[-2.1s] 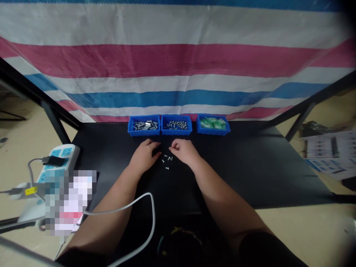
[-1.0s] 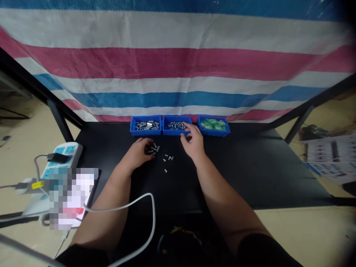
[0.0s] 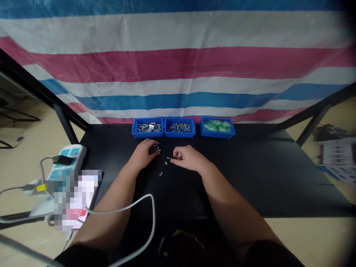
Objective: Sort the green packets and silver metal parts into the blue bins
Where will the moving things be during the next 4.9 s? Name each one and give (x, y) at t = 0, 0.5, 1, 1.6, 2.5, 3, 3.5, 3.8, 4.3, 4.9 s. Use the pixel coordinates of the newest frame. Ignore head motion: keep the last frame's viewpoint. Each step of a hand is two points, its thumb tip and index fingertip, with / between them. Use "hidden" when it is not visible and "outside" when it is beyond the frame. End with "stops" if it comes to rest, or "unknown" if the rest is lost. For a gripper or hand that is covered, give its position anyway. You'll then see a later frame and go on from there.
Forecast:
small silver screw: hidden hidden hidden (174, 162) (174, 162) (174, 162) (169, 158) (167, 156) (167, 154) (172, 153)
small silver screw: (171, 159) (170, 158) (169, 155) (173, 149) hidden hidden hidden hidden hidden hidden
left hand: (158, 152)/(160, 144) (153, 154)/(156, 143) (159, 154)/(160, 146) (153, 154)/(159, 143) (156, 154)/(160, 144) (157, 153)/(162, 149) (159, 153)/(164, 151) (159, 153)/(163, 151) (157, 154)/(161, 147) (144, 137)/(143, 133)
right hand: (172, 162)/(174, 159) (171, 161)/(170, 158) (170, 156)/(172, 154) (174, 151)/(175, 150) (181, 139)/(181, 129) (173, 158)/(173, 154) (166, 166)/(165, 152) (168, 159)/(165, 153) (170, 157)/(170, 158) (173, 158)/(171, 157)

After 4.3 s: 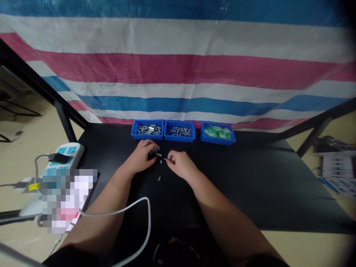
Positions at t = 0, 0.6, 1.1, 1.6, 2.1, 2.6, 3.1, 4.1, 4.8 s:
small silver screw: (166, 161) (166, 161) (166, 161) (166, 161) (166, 161) (166, 161) (166, 161) (170, 155) (170, 155)
small silver screw: (165, 159) (170, 158) (174, 159) (174, 159) (178, 153) hidden hidden hidden hidden
silver metal sleeve: hidden (154, 151) (154, 151) (154, 151) (154, 151) (152, 150) (151, 150) (145, 140) hidden
left hand: (155, 157)/(160, 150) (143, 140)/(143, 136) (155, 153)/(159, 143) (157, 158)/(162, 149) (152, 155)/(158, 146) (150, 154)/(155, 148) (149, 154)/(155, 149) (146, 141)/(146, 139) (153, 150)/(158, 147)
right hand: (168, 161)/(168, 162) (172, 162)/(170, 162) (171, 162)/(170, 162) (172, 162)/(170, 162) (176, 156)/(174, 155) (186, 145)/(186, 133) (174, 152)/(171, 149) (172, 157)/(170, 157) (171, 158)/(168, 155)

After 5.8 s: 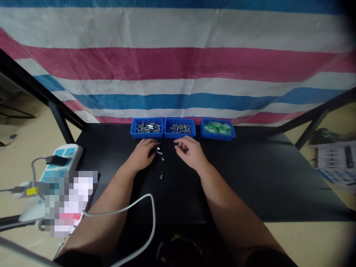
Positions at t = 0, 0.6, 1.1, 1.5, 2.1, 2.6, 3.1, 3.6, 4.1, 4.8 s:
small silver screw: (161, 177) (161, 177) (161, 177) (161, 177) (161, 177) (163, 175) (164, 173) (171, 153) (170, 147) (214, 119)
small silver screw: (162, 159) (163, 159) (165, 156) (170, 153) (184, 135) hidden hidden hidden hidden hidden
silver metal sleeve: (160, 153) (160, 153) (160, 153) (160, 153) (160, 153) (160, 153) (160, 153) (162, 152) (164, 148) (124, 122)
silver metal sleeve: (156, 148) (156, 148) (156, 148) (156, 148) (156, 149) (154, 150) (145, 129) hidden hidden hidden
silver metal sleeve: (158, 148) (157, 147) (156, 148) (139, 130) hidden hidden hidden hidden hidden hidden
left hand: (154, 151)/(161, 145) (154, 151)/(160, 147) (155, 149)/(160, 148) (139, 133)/(139, 129) (154, 151)/(160, 146) (155, 149)/(157, 148) (142, 132)/(143, 131) (162, 154)/(166, 152) (162, 150)/(167, 147) (126, 129)/(130, 121)
right hand: (177, 147)/(174, 141) (164, 160)/(162, 161) (168, 157)/(165, 157) (171, 154)/(170, 154) (184, 141)/(182, 133) (163, 175)/(163, 167) (166, 178)/(169, 177) (172, 157)/(169, 154) (171, 152)/(169, 149) (211, 127)/(209, 119)

